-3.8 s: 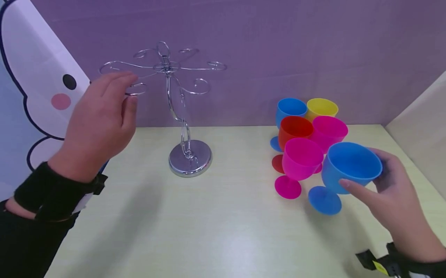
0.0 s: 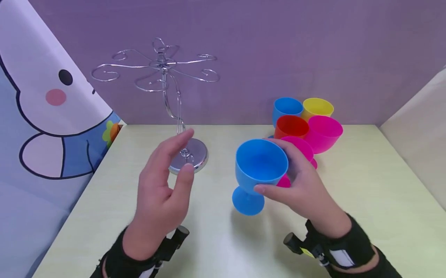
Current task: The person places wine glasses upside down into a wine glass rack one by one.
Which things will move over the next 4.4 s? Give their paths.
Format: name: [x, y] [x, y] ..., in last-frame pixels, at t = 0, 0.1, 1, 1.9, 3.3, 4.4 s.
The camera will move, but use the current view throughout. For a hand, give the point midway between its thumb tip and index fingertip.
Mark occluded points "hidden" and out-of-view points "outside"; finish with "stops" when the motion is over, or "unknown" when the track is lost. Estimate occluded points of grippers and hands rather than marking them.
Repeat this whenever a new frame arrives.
blue plastic wine glass: [259, 171] [259, 171] [265, 163] [284, 146] [252, 160] [246, 159]
left hand: [190, 147] [194, 147] [200, 149] [217, 158] [197, 155] [199, 155]
right hand: [256, 161] [257, 161] [275, 150] [304, 136] [272, 152] [266, 153]

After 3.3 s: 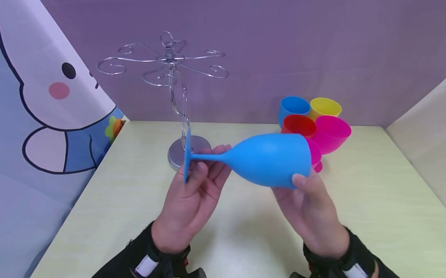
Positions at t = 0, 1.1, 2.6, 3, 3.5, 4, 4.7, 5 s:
blue plastic wine glass: [261, 160] [255, 159] [239, 167] [239, 174] [239, 175] [242, 172] [264, 160] [261, 161]
left hand: [206, 153] [208, 153] [215, 160] [218, 165] [215, 167] [219, 164] [238, 168] [241, 170]
right hand: [281, 151] [275, 153] [255, 174] [247, 177] [247, 178] [246, 178] [260, 167] [259, 168]

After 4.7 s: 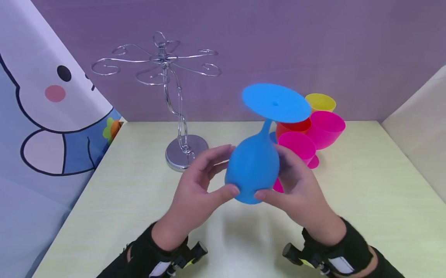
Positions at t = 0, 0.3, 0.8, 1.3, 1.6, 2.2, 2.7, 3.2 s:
blue plastic wine glass: [256, 156] [254, 156] [248, 159] [247, 159] [246, 159] [241, 155] [219, 139] [187, 121]
left hand: [231, 164] [234, 166] [236, 169] [236, 169] [236, 169] [231, 164] [211, 149] [181, 131]
right hand: [254, 163] [252, 164] [249, 166] [248, 166] [247, 167] [252, 163] [282, 140] [290, 137]

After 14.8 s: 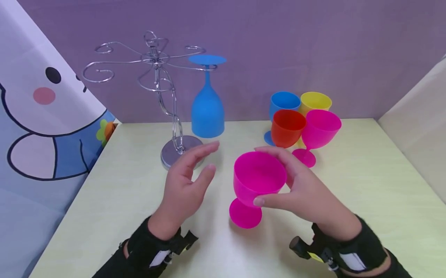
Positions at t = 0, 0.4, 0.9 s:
pink plastic wine glass: [257, 184] [259, 178] [265, 163]
right hand: [251, 171] [258, 161] [275, 145]

